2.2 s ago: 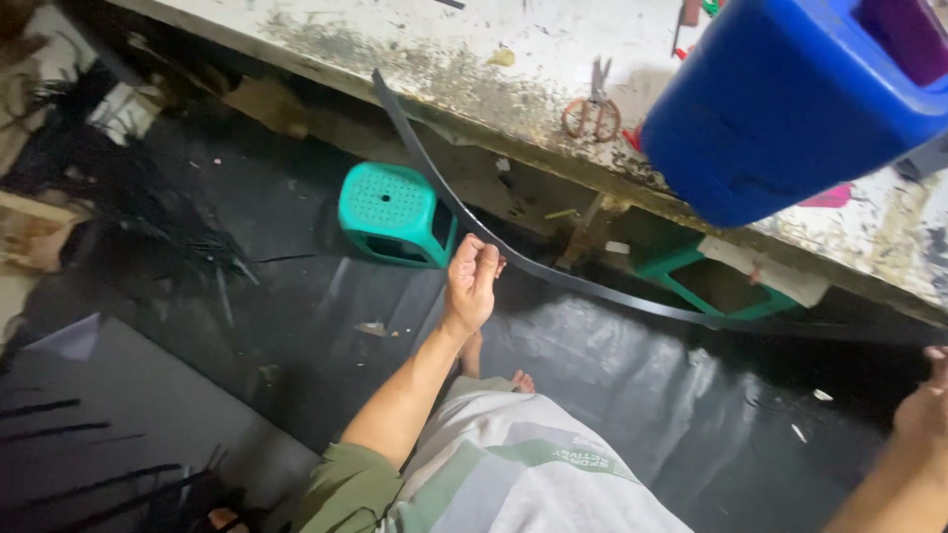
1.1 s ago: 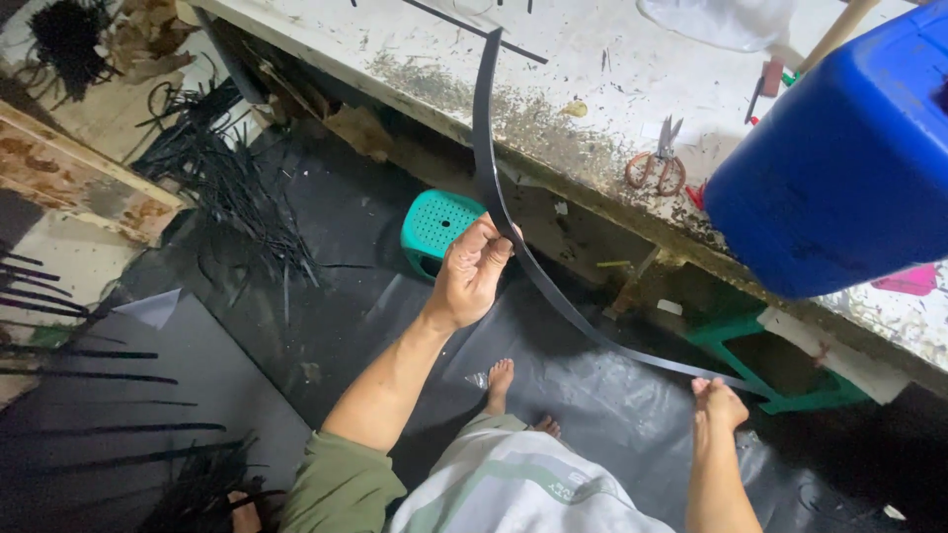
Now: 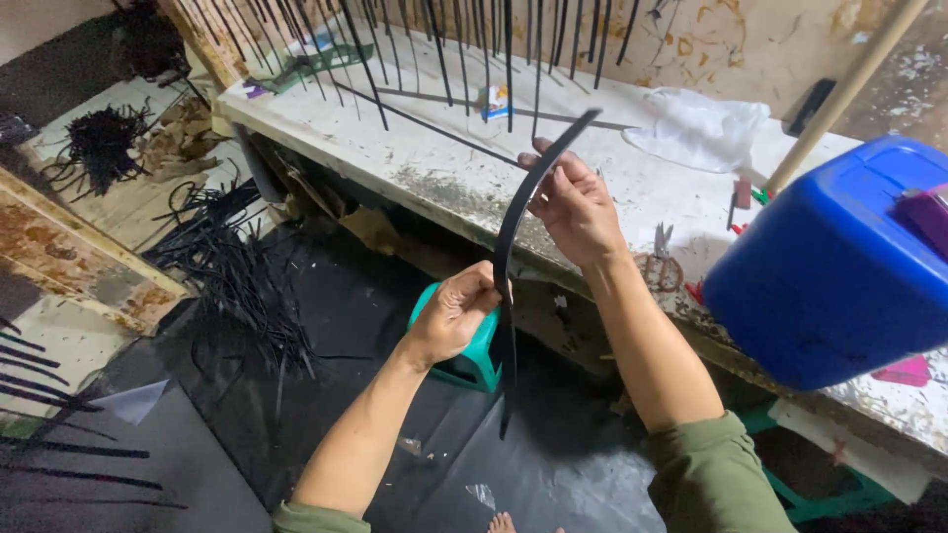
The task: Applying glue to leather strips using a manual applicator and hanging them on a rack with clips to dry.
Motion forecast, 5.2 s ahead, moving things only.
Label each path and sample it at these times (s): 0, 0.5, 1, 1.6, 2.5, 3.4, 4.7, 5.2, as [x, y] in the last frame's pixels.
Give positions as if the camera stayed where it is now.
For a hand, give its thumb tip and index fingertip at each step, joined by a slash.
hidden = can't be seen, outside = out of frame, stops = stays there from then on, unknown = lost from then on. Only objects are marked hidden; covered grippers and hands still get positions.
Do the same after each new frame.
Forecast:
long black leather strip: [502, 259] [429, 264] [427, 268] [394, 290] [435, 244] [412, 88] outside outside
left hand: [506, 290]/[499, 307] [433, 298]/[429, 314] [429, 306]/[433, 314] [376, 176]/[347, 185] [363, 95]/[342, 134] [293, 74]/[278, 105] outside outside
right hand: [557, 172]/[541, 145] [503, 149]/[494, 129] [455, 151]/[458, 150] [409, 188]/[427, 195] [459, 276]/[477, 286] [450, 17]/[466, 44] unknown

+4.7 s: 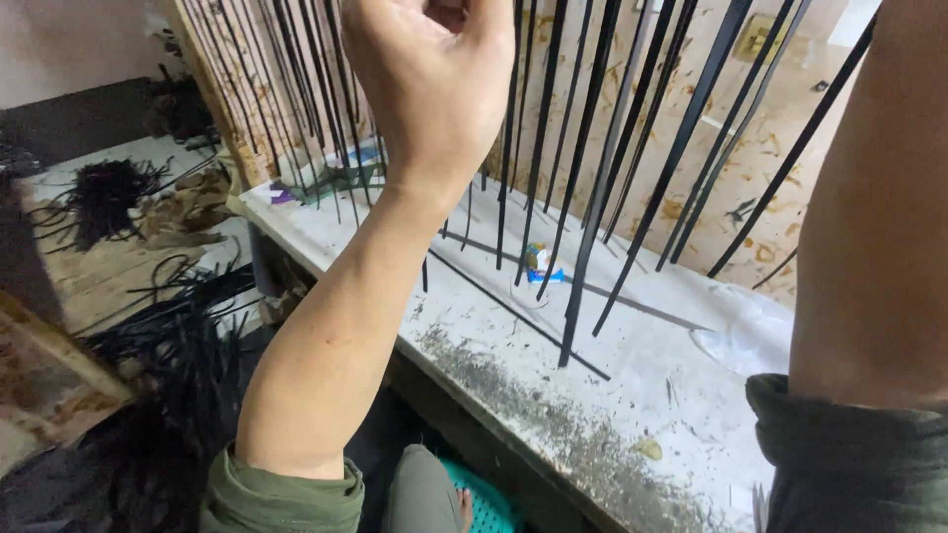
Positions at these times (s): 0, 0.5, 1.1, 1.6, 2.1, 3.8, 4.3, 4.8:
long black leather strip: [600, 192] [571, 103] outside outside outside outside outside outside

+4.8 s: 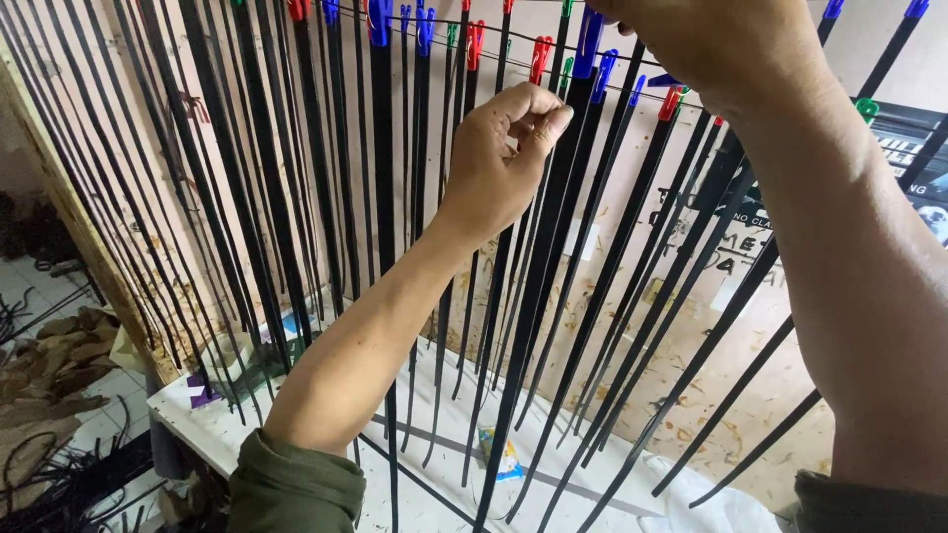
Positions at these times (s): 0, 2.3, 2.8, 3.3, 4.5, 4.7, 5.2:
long black leather strip: [533, 296] [509, 478] stops
large blue clothespin: [588, 41] [499, 44] [499, 44] [499, 44] hidden hidden hidden
left hand: [562, 126]/[566, 125] [481, 174]/[490, 156] [460, 188]/[465, 163] [453, 206]/[454, 169] [606, 461]/[612, 490] [610, 492]/[631, 506] outside

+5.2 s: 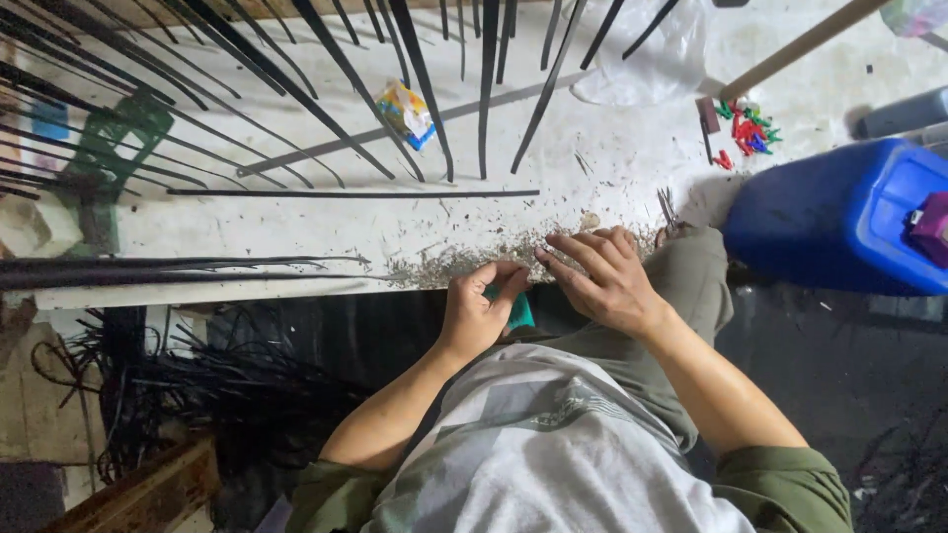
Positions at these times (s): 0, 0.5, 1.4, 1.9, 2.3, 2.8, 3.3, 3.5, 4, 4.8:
long black leather strip: [353, 192] [353, 192] [353, 192] [353, 192] [353, 192] [353, 192] [424, 197] [457, 204] [549, 227] [711, 241]
left hand: [531, 275]/[530, 274] [519, 288]/[514, 304] [562, 305]/[562, 306] [552, 307]/[555, 311] [545, 292]/[547, 291] [548, 256]/[548, 259] [553, 243]/[553, 250] [560, 238]/[558, 243] [619, 223]/[614, 215] [758, 233]/[761, 231]
right hand: [556, 270]/[540, 258] [521, 262]/[518, 258] [568, 296]/[566, 294] [559, 292]/[556, 290] [544, 254]/[539, 249] [514, 207]/[504, 198] [519, 204]/[517, 194] [543, 214]/[541, 211] [618, 221]/[616, 219] [793, 234]/[794, 248]

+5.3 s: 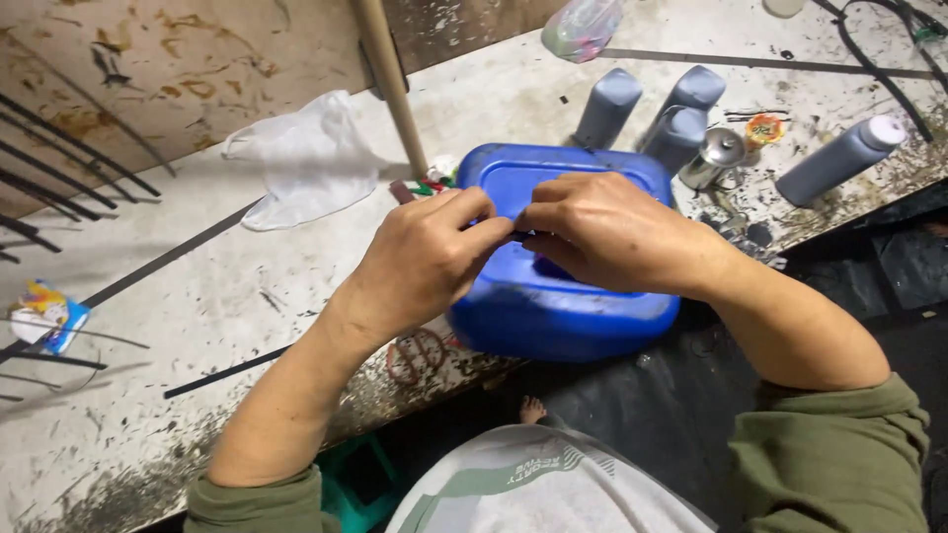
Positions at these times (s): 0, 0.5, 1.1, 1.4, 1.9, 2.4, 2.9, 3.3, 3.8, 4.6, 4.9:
long black leather strip: [279, 354] [472, 170] [504, 159] [504, 154] [566, 181] [572, 188] [590, 196] [592, 198] [590, 202] [554, 195] [600, 206]
thin black stick: hidden hidden hidden hidden [612, 148] [713, 161] [688, 186] [700, 202] [661, 181] [607, 150] [666, 133]
left hand: [498, 229]/[497, 239] [607, 184]/[606, 189] [636, 184]/[638, 197] [628, 179]/[633, 185] [638, 158]/[631, 148] [641, 161]/[633, 156] [658, 175]/[649, 171] [656, 178]/[648, 174] [656, 179]/[649, 175] [592, 187]/[583, 176] [606, 173]/[579, 180]
right hand: [528, 245]/[543, 240] [622, 208]/[618, 205] [642, 212]/[635, 207] [643, 204]/[640, 198] [614, 187]/[620, 178] [699, 196]/[701, 189] [709, 219]/[707, 212] [719, 242]/[721, 235] [698, 252]/[694, 246] [614, 189]/[617, 181] [654, 188]/[655, 188]

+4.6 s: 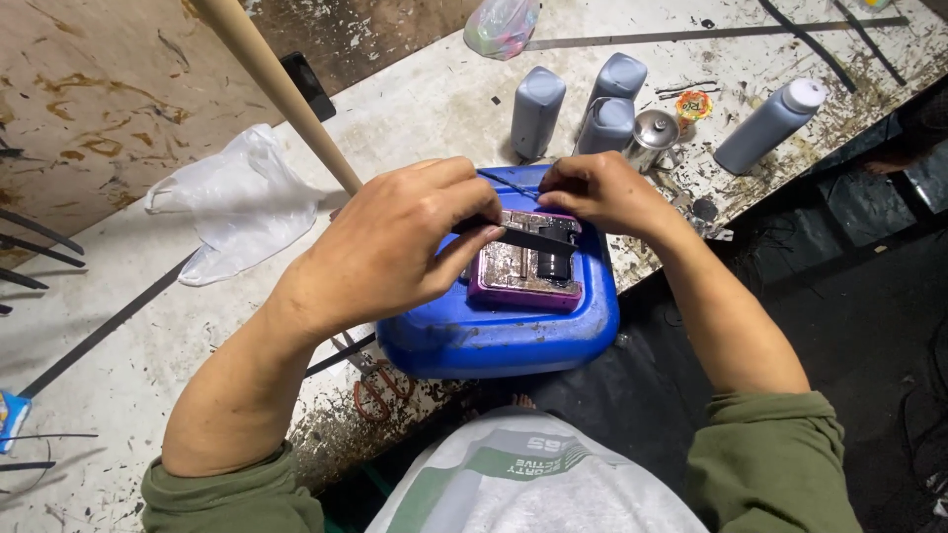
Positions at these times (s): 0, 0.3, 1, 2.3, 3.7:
long black leather strip: [477, 227] [524, 230] [418, 179] [388, 220] [396, 233]
thin black stick: [512, 185] [541, 194] stops
left hand: [497, 233]/[487, 221] [514, 210]/[489, 220] [514, 205]/[520, 222] [518, 216]/[517, 218] [526, 250]/[551, 247]
right hand: [543, 205]/[545, 195] [571, 213]/[573, 210] [542, 236]/[537, 225] [555, 238]/[559, 233] [571, 247]/[577, 243]

